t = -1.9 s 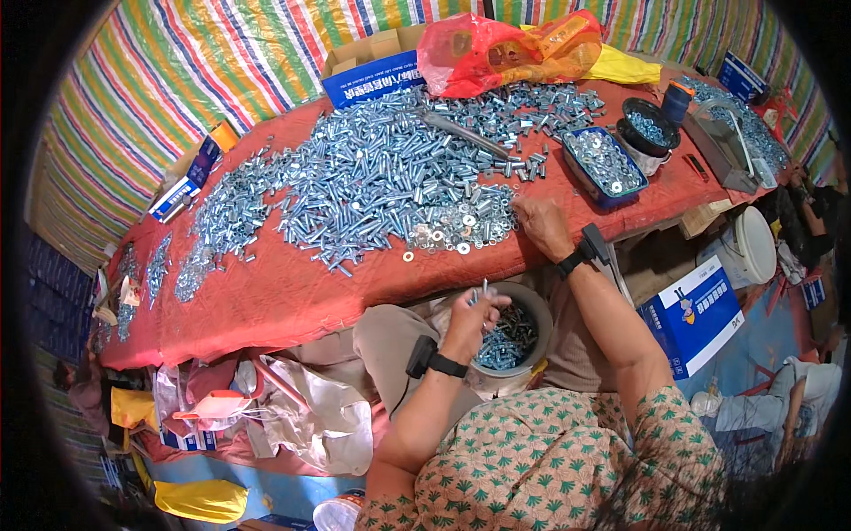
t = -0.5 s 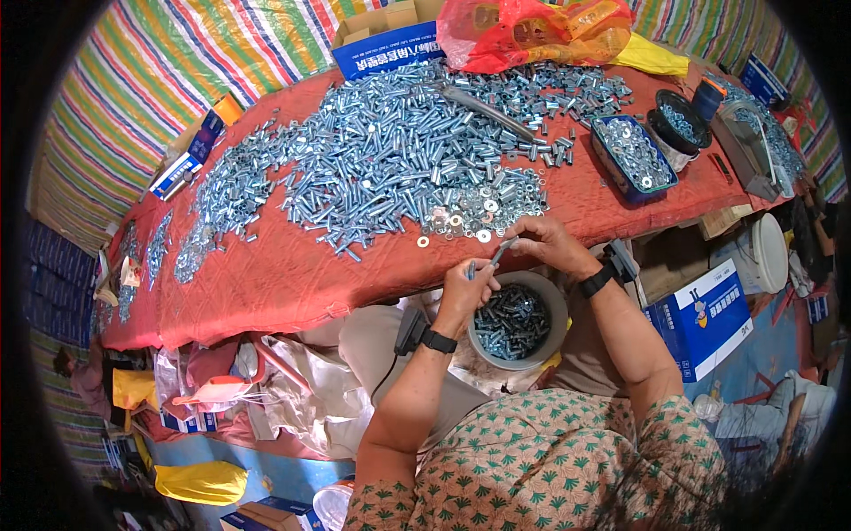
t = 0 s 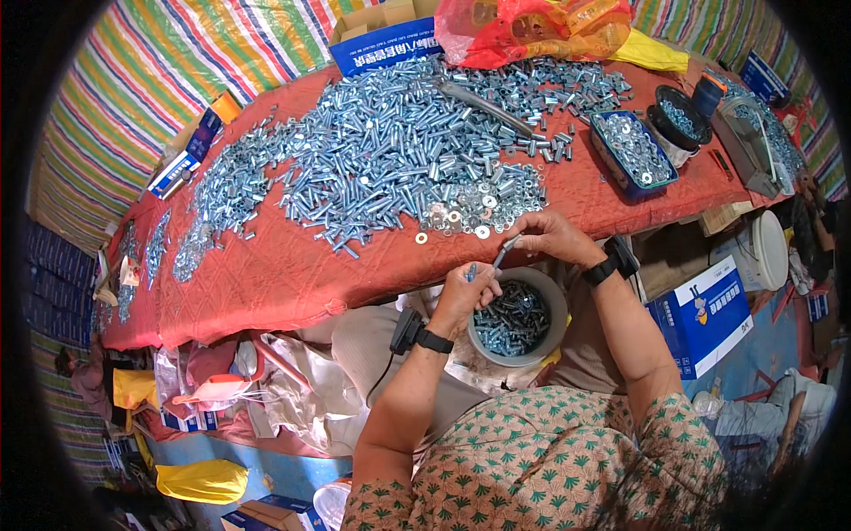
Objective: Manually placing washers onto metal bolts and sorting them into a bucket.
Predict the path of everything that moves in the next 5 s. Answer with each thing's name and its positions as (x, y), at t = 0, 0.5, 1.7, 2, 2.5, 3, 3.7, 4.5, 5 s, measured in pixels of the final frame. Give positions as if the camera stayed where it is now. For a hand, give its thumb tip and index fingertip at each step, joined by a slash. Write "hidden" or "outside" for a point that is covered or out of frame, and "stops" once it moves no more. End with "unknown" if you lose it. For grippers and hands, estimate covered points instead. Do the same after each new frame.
metal bolt: (501, 255) (496, 255) (474, 247) (475, 248) (498, 250) (494, 251) (489, 245) (496, 240) (501, 245)
left hand: (492, 269)/(496, 274) (493, 267)/(498, 270) (472, 257)/(480, 258) (474, 256)/(482, 258) (494, 259)/(498, 264) (491, 255)/(495, 264) (488, 250)/(493, 252) (493, 247)/(499, 250) (498, 254)/(499, 254)
right hand: (515, 244)/(510, 241) (497, 262)/(492, 255) (503, 234)/(502, 225) (522, 226)/(521, 220) (511, 229)/(515, 225) (498, 240)/(497, 233) (534, 188)/(533, 180) (513, 229)/(513, 222) (512, 239)/(505, 228)

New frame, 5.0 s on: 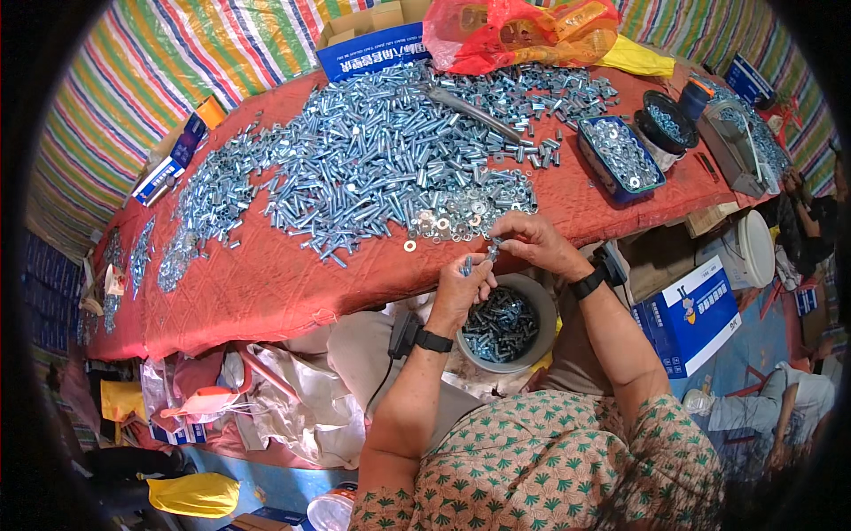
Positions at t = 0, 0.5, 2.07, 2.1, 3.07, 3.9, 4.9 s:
metal bolt: (492, 251) (493, 255) (464, 251) (465, 250) hidden hidden hidden
metal bolt: hidden hidden hidden hidden (493, 290) (487, 258) (504, 270)
metal bolt: (467, 267) (464, 269) (445, 270) (445, 269) (496, 308) (470, 264) (481, 274)
small metal nut: (496, 242) (497, 245) (464, 243) (465, 242) hidden hidden hidden
left hand: (489, 260)/(489, 261) (487, 264)/(490, 267) (460, 256)/(465, 259) (463, 256)/(468, 257) (496, 281)/(505, 287) (489, 264)/(492, 263) (497, 275)/(503, 274)
right hand: (503, 246)/(496, 234) (502, 250)/(489, 216) (492, 277)/(494, 227) (496, 274)/(502, 224) (541, 198)/(534, 192) (536, 204)/(535, 187) (511, 270)/(497, 247)

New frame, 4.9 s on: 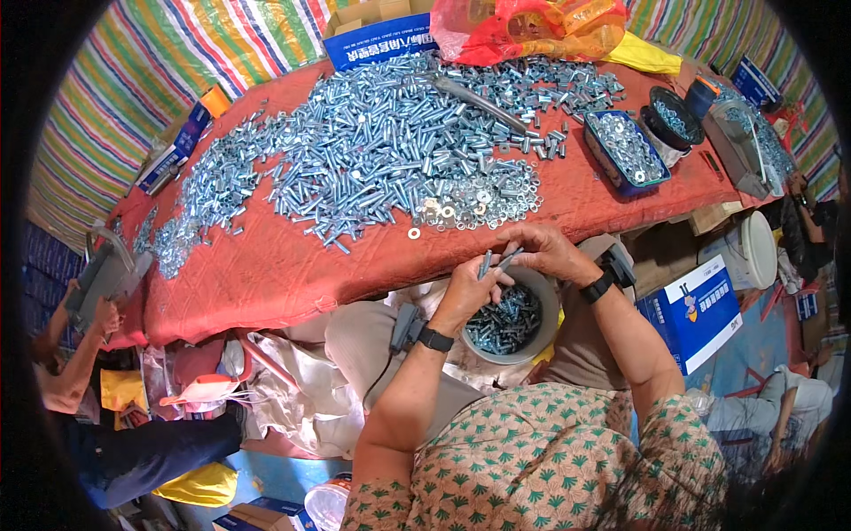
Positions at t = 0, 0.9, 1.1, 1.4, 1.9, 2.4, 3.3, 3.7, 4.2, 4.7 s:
metal bolt: (507, 260) (473, 244) (479, 244) (485, 257) (475, 246) (483, 247) (472, 241) (467, 238) (475, 243) (496, 252)
metal bolt: (484, 264) (452, 258) (457, 257) (466, 260) (455, 259) (463, 259) (455, 258) (451, 258) (457, 257) (474, 260)
small metal washer: hidden hidden (481, 214) (485, 248) hidden hidden hidden hidden hidden hidden
small metal nut: hidden hidden hidden hidden hidden hidden hidden hidden (473, 227) (499, 243)
left hand: (500, 265)/(506, 264) (470, 249)/(477, 255) (474, 249)/(481, 254) (479, 254)/(486, 258) (469, 250)/(478, 253) (478, 251)/(486, 255) unknown
right hand: (513, 260)/(500, 237) (476, 211)/(470, 201) (490, 216)/(486, 210) (491, 242)/(488, 238) (501, 226)/(501, 221) (501, 223)/(503, 221) (490, 216)/(482, 209) (481, 216)/(482, 214) (482, 227)/(480, 218) (508, 247)/(500, 238)

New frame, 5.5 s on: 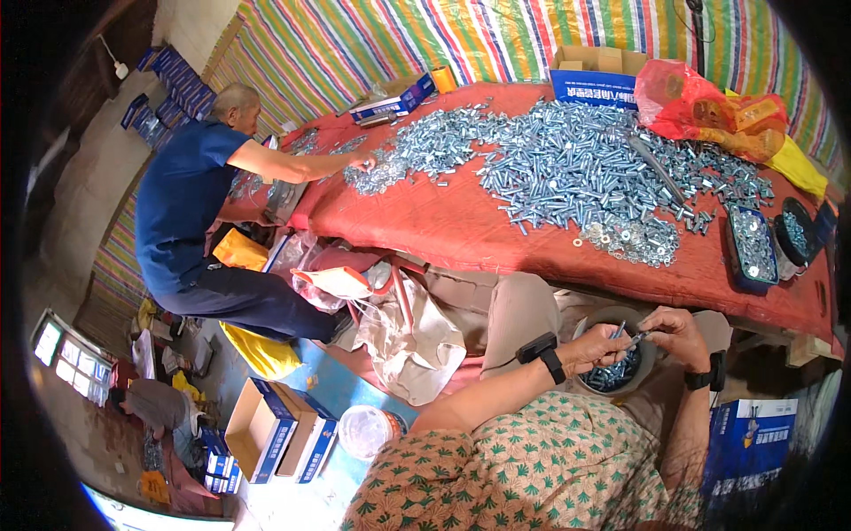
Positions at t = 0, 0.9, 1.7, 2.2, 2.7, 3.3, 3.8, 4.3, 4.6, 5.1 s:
metal bolt: (634, 341) (623, 331) (617, 330) (605, 311) hidden hidden hidden hidden hidden hidden
metal bolt: (618, 331) (605, 328) (598, 329) (586, 319) (584, 331) hidden hidden hidden hidden hidden
small metal nut: (641, 336) (628, 326) (623, 324) (608, 305) hidden hidden hidden hidden hidden hidden
left hand: (630, 338)/(628, 345) (618, 331)/(616, 338) (611, 329)/(610, 335) (599, 317)/(599, 322) (592, 330)/(597, 324) (451, 468)/(453, 469) (448, 465)/(449, 466) (445, 464)/(446, 465) (443, 462)/(443, 464) (441, 457)/(441, 459)
right hand: (646, 341)/(644, 330) (629, 324)/(637, 291) (621, 320)/(637, 289) (620, 329)/(641, 296) (622, 343)/(636, 312) (660, 466)/(658, 465) (657, 457)/(655, 456) (654, 457)/(652, 457) (652, 460)/(650, 460) (649, 464)/(647, 465)

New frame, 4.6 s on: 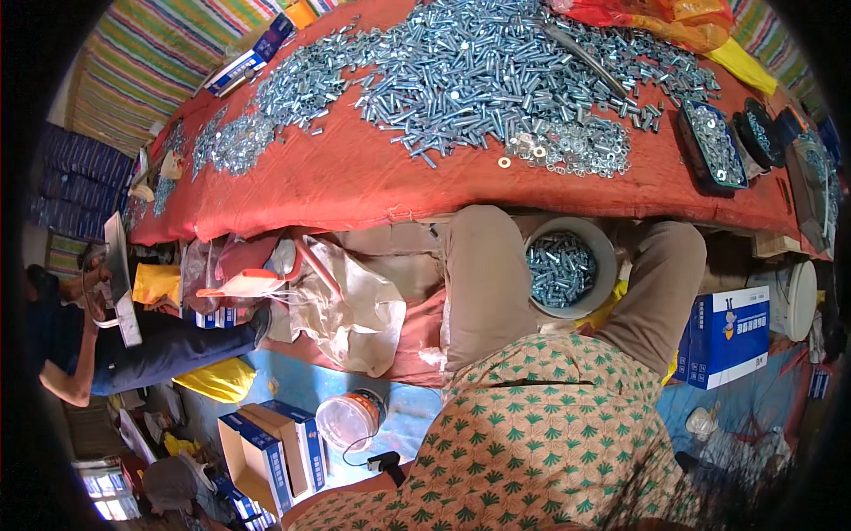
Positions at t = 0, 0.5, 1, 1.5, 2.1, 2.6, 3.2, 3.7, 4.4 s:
left hand: (431, 425)/(432, 426) (426, 420)/(427, 421) (421, 415)/(421, 416) (419, 414)/(419, 415) (418, 405)/(418, 406) (418, 400)/(419, 402) (417, 397)/(417, 399) (387, 388)/(386, 387) (542, 254)/(546, 262)
right hand: (641, 375)/(639, 375) (639, 380)/(637, 382) (637, 389)/(636, 390) (638, 392)/(637, 394) (636, 393)/(635, 396) (638, 394)/(637, 397) (637, 401)/(636, 404) (657, 403)/(654, 411) (562, 301)/(557, 313)

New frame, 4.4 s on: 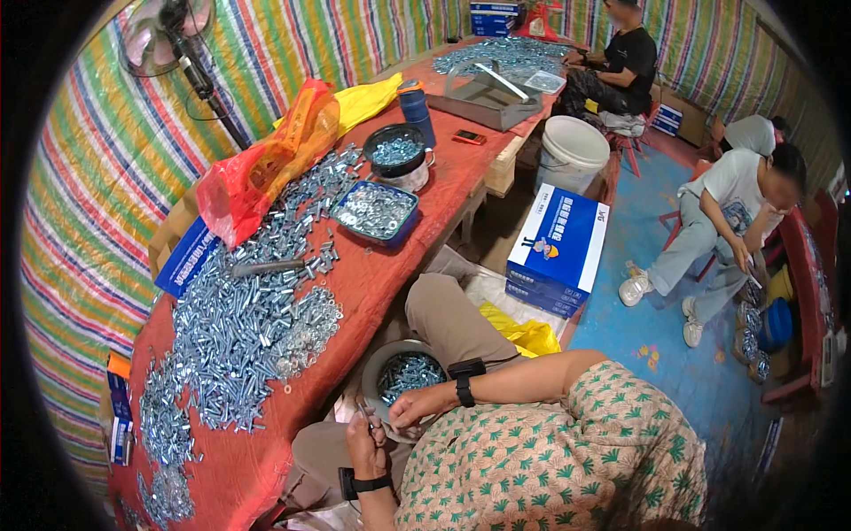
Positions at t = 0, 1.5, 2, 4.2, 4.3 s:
metal bolt: (364, 412) (359, 397) (342, 382) (331, 378) (332, 378)
metal sleeve: hidden hidden (334, 361) (333, 379) (334, 379)
left hand: (361, 413)/(371, 412) (366, 404)/(367, 397) (345, 391)/(347, 385) (336, 383)/(341, 380) (336, 383)/(342, 380)
right hand: (394, 425)/(403, 432) (322, 313)/(315, 313) (342, 359)/(330, 358) (321, 358)/(310, 355) (320, 358)/(310, 355)

